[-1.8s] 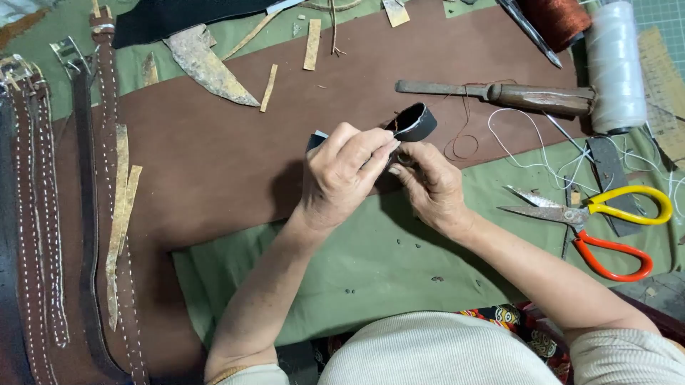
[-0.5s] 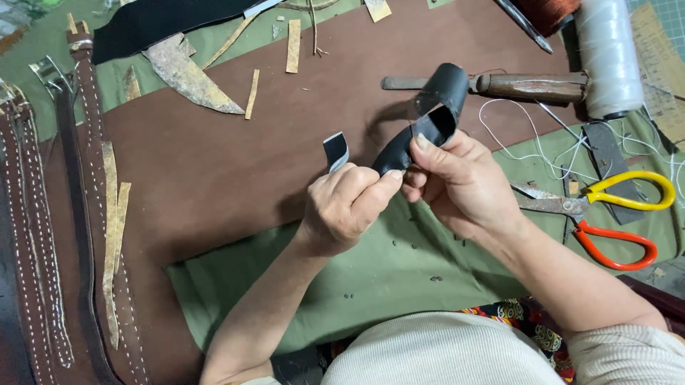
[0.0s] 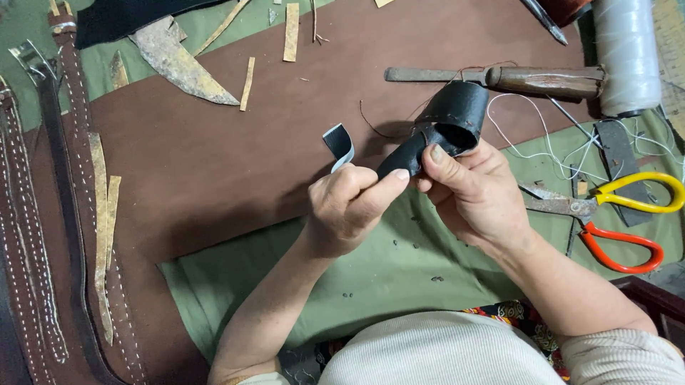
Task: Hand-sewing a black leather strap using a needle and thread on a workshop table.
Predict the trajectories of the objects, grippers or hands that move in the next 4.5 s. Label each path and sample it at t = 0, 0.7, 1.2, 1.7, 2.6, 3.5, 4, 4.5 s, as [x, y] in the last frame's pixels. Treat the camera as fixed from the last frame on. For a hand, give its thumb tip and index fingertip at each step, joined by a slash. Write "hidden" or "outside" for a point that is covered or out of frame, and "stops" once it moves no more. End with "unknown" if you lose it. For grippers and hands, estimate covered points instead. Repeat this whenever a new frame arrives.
black leather strap: [420, 144] [417, 159] [422, 163] [421, 164] [408, 149] [431, 149] [422, 182] [413, 186]
wooden-handled sewing awl: hidden hidden hidden hidden hidden hidden [399, 199] [393, 213]
reddish-brown sewing thread: [412, 120] [413, 112] [411, 113] [412, 109] [437, 86] [435, 71] [426, 127] [434, 107]
left hand: [387, 176]/[408, 173] [388, 190]/[404, 193] [398, 192]/[396, 200] [398, 190]/[402, 193] [387, 180]/[395, 175] [399, 172]/[397, 164] [393, 181]/[399, 174] [385, 177]/[385, 167]
right hand: [428, 150]/[426, 156] [417, 174]/[419, 177] [418, 179]/[421, 186] [417, 176]/[420, 181] [408, 166]/[407, 183] [493, 120]/[495, 118] [617, 123]/[613, 82] [417, 165]/[402, 172]

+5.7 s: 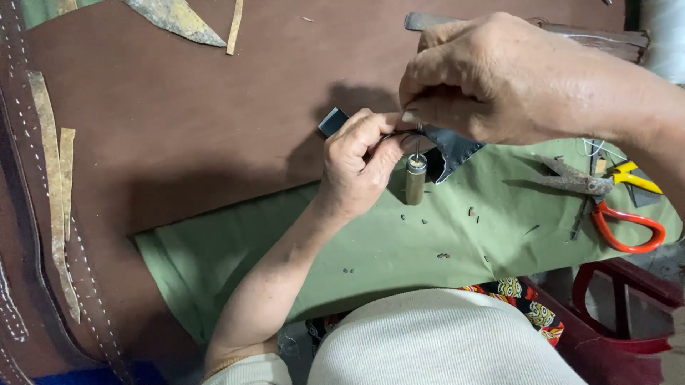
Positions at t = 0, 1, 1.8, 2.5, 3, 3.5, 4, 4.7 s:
black leather strap: [447, 147] [445, 147] [443, 154] [409, 107] [414, 113] [412, 120] [414, 106] [395, 123]
wooden-handled sewing awl: [415, 180] [413, 185] [419, 199] [411, 161] [417, 167] [422, 176] [436, 164] [430, 185]
reddish-brown sewing thread: [418, 130] [422, 122] [423, 126] [457, 105] stops
left hand: [409, 135]/[410, 122] [409, 137]/[410, 129] [410, 152]/[421, 143] [372, 118]/[375, 110] [377, 120]/[380, 109] [377, 118]/[380, 108] [380, 121]/[378, 114] [374, 114]/[371, 111]
right hand: [411, 114]/[410, 112] [422, 109]/[423, 113] [409, 99]/[411, 98] [405, 166]/[403, 156] [411, 175]/[407, 157] [418, 184]/[404, 169] [425, 169]/[430, 145] [437, 166]/[421, 170]

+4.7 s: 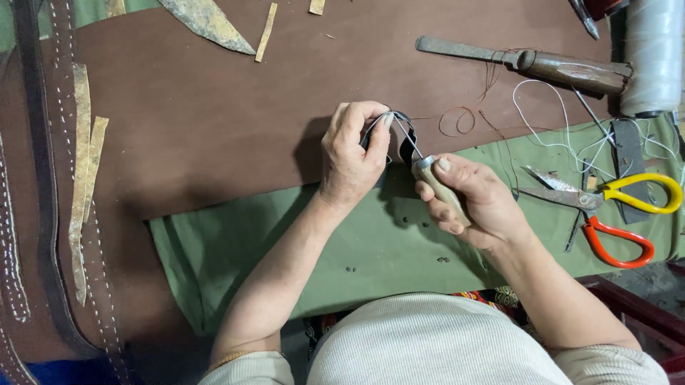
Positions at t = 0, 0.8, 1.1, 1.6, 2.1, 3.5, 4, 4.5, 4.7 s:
black leather strap: [405, 124] [412, 101] [407, 100] [408, 95] [405, 95] [390, 86] [390, 81] [395, 82] [396, 81]
wooden-handled sewing awl: [433, 180] [423, 155] [417, 162] [422, 156] [408, 162] [426, 183] stops
reddish-brown sewing thread: [458, 120] [458, 120] [458, 120] [458, 120] [458, 120] [466, 86] [468, 87] [410, 105] [403, 104]
left hand: [385, 115]/[383, 112] [372, 118]/[387, 101] [367, 115]/[382, 97] [370, 114]/[384, 93] [369, 117]/[381, 96] [373, 118]/[363, 91] [372, 114]/[358, 92] [376, 115]/[365, 95] [378, 116]/[366, 96]
right hand: [440, 166]/[426, 170] [416, 169]/[421, 137] [415, 169]/[410, 158] [414, 168]/[422, 139] [410, 164]/[405, 168] [384, 107]/[385, 104] [391, 109]/[395, 90] [454, 67]/[443, 81] [417, 96]/[420, 83]

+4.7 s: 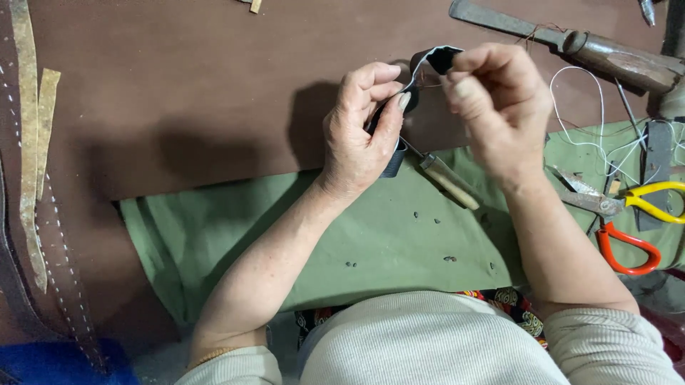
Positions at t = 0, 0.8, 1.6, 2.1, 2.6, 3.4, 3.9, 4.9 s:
black leather strap: [432, 57] [420, 62] [412, 55] [408, 50] [426, 55] [414, 90] [416, 94] [421, 74]
wooden-handled sewing awl: [445, 178] [445, 178] [445, 178] [445, 178] [445, 178] [445, 178] [445, 178] [459, 161]
reddish-brown sewing thread: [433, 86] [427, 89] [435, 118] hidden hidden [415, 84] [419, 92] [529, 101]
left hand: [403, 98]/[393, 71] [400, 97]/[395, 71] [364, 71]/[357, 50] [362, 73]/[355, 47] [388, 83]/[378, 54] [393, 98]/[397, 92] [395, 102]/[398, 98] [395, 90]/[393, 81]
right hand: [455, 77]/[462, 61] [436, 94]/[443, 53] [543, 218]/[544, 218] unknown

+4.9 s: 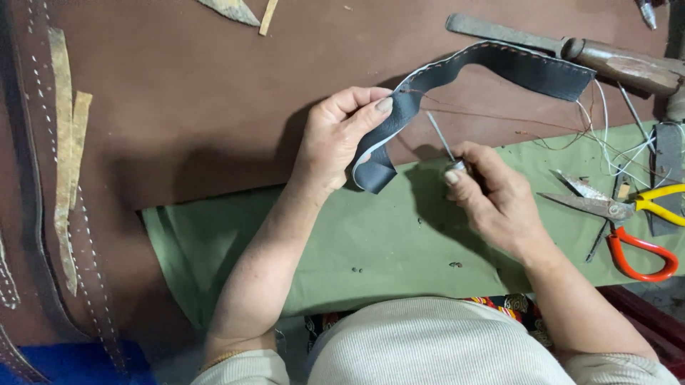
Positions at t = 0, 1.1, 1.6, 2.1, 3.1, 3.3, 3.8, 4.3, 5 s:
black leather strap: [417, 86] [447, 102] [453, 88] [483, 94] [527, 92] [527, 93] [533, 97] stops
reddish-brown sewing thread: [487, 117] [487, 117] [487, 117] [487, 104] [552, 120] [554, 123] [557, 126] [552, 128] [561, 120]
left hand: [392, 102]/[391, 93] [430, 107]/[429, 96] [437, 99]/[438, 89] [455, 105]/[458, 95] [471, 121]/[474, 111] [472, 122]/[474, 111] [468, 129]/[471, 114] [478, 116]/[481, 109] [480, 120]/[481, 113]
right hand: [453, 176]/[450, 154] [427, 141]/[434, 119] [435, 132]/[442, 90] [508, 88]/[486, 88] [498, 98]/[501, 105] [495, 101]/[498, 110] [500, 96]/[496, 112] [500, 101]/[496, 119] [500, 94]/[497, 114]

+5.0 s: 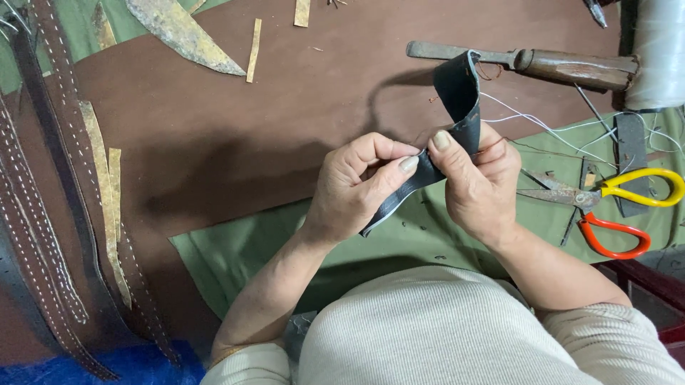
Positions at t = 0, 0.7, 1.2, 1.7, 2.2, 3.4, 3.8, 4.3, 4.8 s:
black leather strap: [458, 137] [458, 138] [453, 131] [452, 143] [449, 136] [462, 132] [430, 150] [412, 142] [411, 139]
reddish-brown sewing thread: [490, 147] [488, 148] [480, 141] [479, 151] [478, 145] [491, 147] [432, 143] [444, 95] [425, 138]
left hand: [414, 162]/[418, 153] [412, 158]/[418, 153] [410, 157]/[414, 154] [409, 171]/[412, 171] [409, 168]/[412, 173] [419, 166]/[423, 166] [409, 163]/[408, 158] [398, 156]/[396, 160] [398, 147]/[400, 148]
right hand: [436, 131]/[437, 147] [431, 134]/[430, 151] [426, 131]/[432, 157] [421, 141]/[430, 168] [418, 141]/[425, 165] [436, 128]/[438, 152] [461, 119]/[445, 157] [433, 157]/[440, 131] [436, 143]/[434, 145]

